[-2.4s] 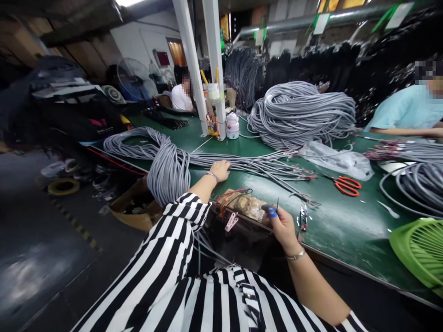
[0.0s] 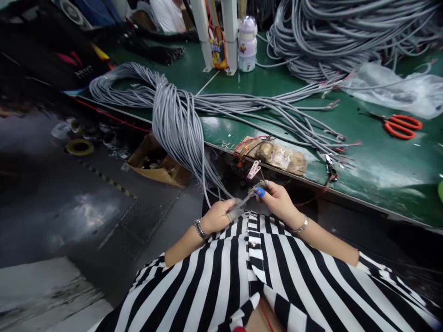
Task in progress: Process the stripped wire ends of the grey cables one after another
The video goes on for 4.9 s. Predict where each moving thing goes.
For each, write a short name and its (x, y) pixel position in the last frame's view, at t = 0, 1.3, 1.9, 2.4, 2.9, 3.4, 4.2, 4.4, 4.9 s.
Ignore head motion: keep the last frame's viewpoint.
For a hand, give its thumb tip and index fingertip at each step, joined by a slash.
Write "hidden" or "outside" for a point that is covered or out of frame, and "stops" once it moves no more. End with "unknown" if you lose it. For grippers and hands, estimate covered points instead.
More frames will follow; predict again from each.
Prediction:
grey cable with stripped end: (239, 206) (226, 205) (228, 207) (232, 207) (234, 180) (240, 181) (238, 192) (235, 195) (239, 205)
left hand: (244, 211)/(242, 209) (229, 208)/(229, 211) (234, 210)/(233, 209) (236, 206)/(236, 206) (238, 182)/(237, 180) (246, 183)/(244, 182) (242, 195)/(240, 193) (238, 198)/(236, 197) (245, 209)/(242, 206)
right hand: (255, 189)/(256, 195) (240, 206)/(234, 207) (263, 190)/(269, 203) (262, 179)/(265, 190) (256, 168)/(256, 177) (261, 160)/(256, 174) (266, 164)/(259, 176) (262, 169)/(257, 183) (253, 183)/(261, 189)

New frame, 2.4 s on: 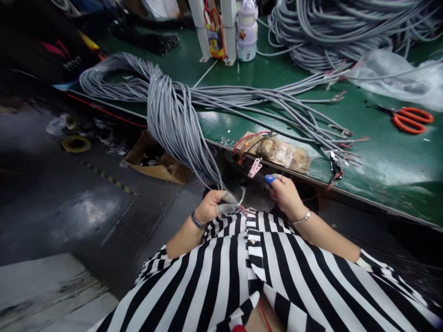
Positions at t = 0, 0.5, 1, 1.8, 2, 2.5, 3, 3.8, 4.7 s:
grey cable with stripped end: (232, 207) (234, 180) (240, 180) (239, 192) (235, 195) (240, 205) (236, 182) (236, 197) hidden
left hand: (236, 207)/(236, 206) (238, 182)/(237, 180) (247, 183)/(244, 181) (242, 195)/(240, 193) (239, 198)/(236, 196) (246, 210)/(242, 206) (242, 185)/(239, 183) (243, 198)/(239, 198) (286, 137)/(290, 133)
right hand: (263, 178)/(266, 189) (257, 166)/(257, 176) (263, 158)/(257, 172) (267, 162)/(260, 174) (263, 168)/(258, 181) (254, 182)/(262, 188) (265, 161)/(257, 174) (267, 166)/(257, 178) (256, 185)/(256, 191)

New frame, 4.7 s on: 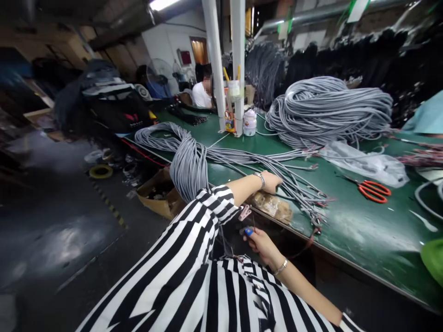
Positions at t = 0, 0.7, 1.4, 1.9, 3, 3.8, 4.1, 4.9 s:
grey cable with stripped end: (280, 185) (272, 174) (212, 240) (213, 239) (220, 238) (215, 237) (205, 230) (214, 244)
left hand: (273, 191)/(276, 189) (273, 176)/(270, 178) (212, 241)/(210, 249) (214, 242)/(213, 246) (221, 241)/(219, 242) (217, 237)/(215, 243) (209, 228)/(209, 233) (216, 242)/(218, 250)
right hand: (245, 229)/(247, 236) (239, 235)/(240, 240) (232, 238)/(233, 238) (221, 230)/(221, 225) (227, 233)/(231, 240) (222, 240)/(229, 249) (235, 246)/(243, 252) (229, 242)/(232, 247)

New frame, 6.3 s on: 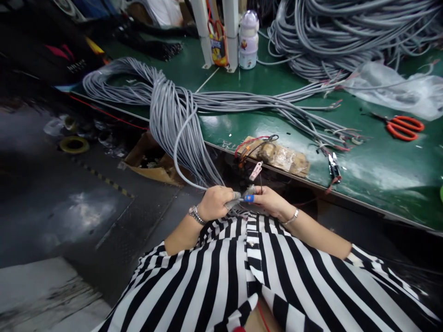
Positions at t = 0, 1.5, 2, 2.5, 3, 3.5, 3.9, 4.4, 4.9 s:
left hand: (237, 201)/(237, 204) (243, 186)/(249, 181) (234, 202)/(238, 197) (233, 196)/(235, 193) (236, 191)/(237, 187) (243, 188)/(245, 184) (238, 199)/(239, 195) (231, 203)/(234, 201) (245, 117)/(247, 106)
right hand: (245, 197)/(249, 198) (266, 160)/(257, 174) (269, 162)/(258, 176) (272, 165)/(261, 180) (269, 162)/(255, 174) (262, 161)/(255, 172) (269, 161)/(260, 176) (268, 172)/(264, 183) (285, 160)/(285, 171)

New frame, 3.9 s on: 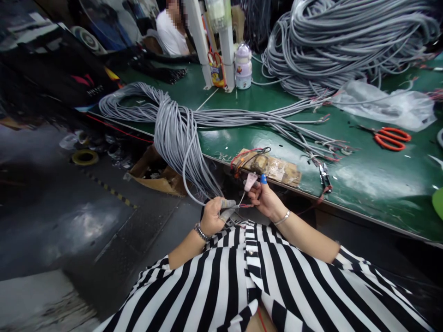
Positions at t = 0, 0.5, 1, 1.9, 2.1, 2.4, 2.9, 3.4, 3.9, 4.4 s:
grey cable with stripped end: hidden hidden (239, 124) (248, 205) (215, 233) (221, 214) (231, 214) (225, 210) (215, 220) (225, 223)
left hand: (232, 209)/(234, 205) (227, 213)/(231, 211) (240, 132)/(241, 122) (268, 215)/(265, 210) (239, 233)/(241, 225) (213, 217)/(215, 220) (233, 218)/(235, 209) (229, 212)/(227, 210) (219, 222)/(223, 221) (228, 230)/(235, 225)
right hand: (261, 172)/(253, 187) (260, 182)/(257, 193) (275, 171)/(276, 182) (272, 174)/(275, 183) (269, 180)/(269, 183) (249, 207)/(241, 200) (246, 203)/(246, 204) (243, 219)/(243, 221) (229, 222)/(215, 215) (239, 217)/(246, 224)

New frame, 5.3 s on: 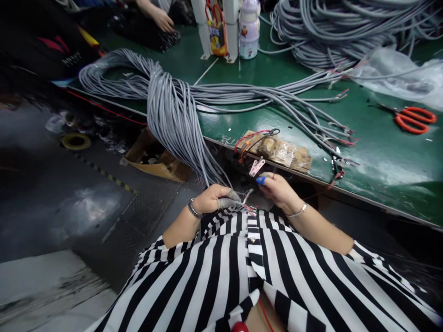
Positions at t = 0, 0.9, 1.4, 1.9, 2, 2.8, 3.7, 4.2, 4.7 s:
grey cable with stripped end: (234, 203) (231, 181) (240, 177) (240, 185) (237, 188) hidden hidden hidden hidden
grey cable with stripped end: hidden hidden hidden hidden hidden hidden (261, 96) (276, 230) (232, 199)
left hand: (237, 204)/(239, 203) (233, 184)/(236, 181) (246, 180)/(247, 179) (243, 187)/(245, 186) (240, 191)/(242, 190) (235, 139)/(238, 136) (260, 93)/(250, 94) (268, 234)/(271, 232) (234, 205)/(238, 211)
right hand: (256, 181)/(266, 187) (271, 160)/(265, 174) (262, 156)/(255, 171) (269, 160)/(258, 174) (271, 161)/(260, 175) (283, 154)/(283, 167) (322, 135)/(315, 128) (322, 130)/(320, 130) (313, 159)/(306, 153)

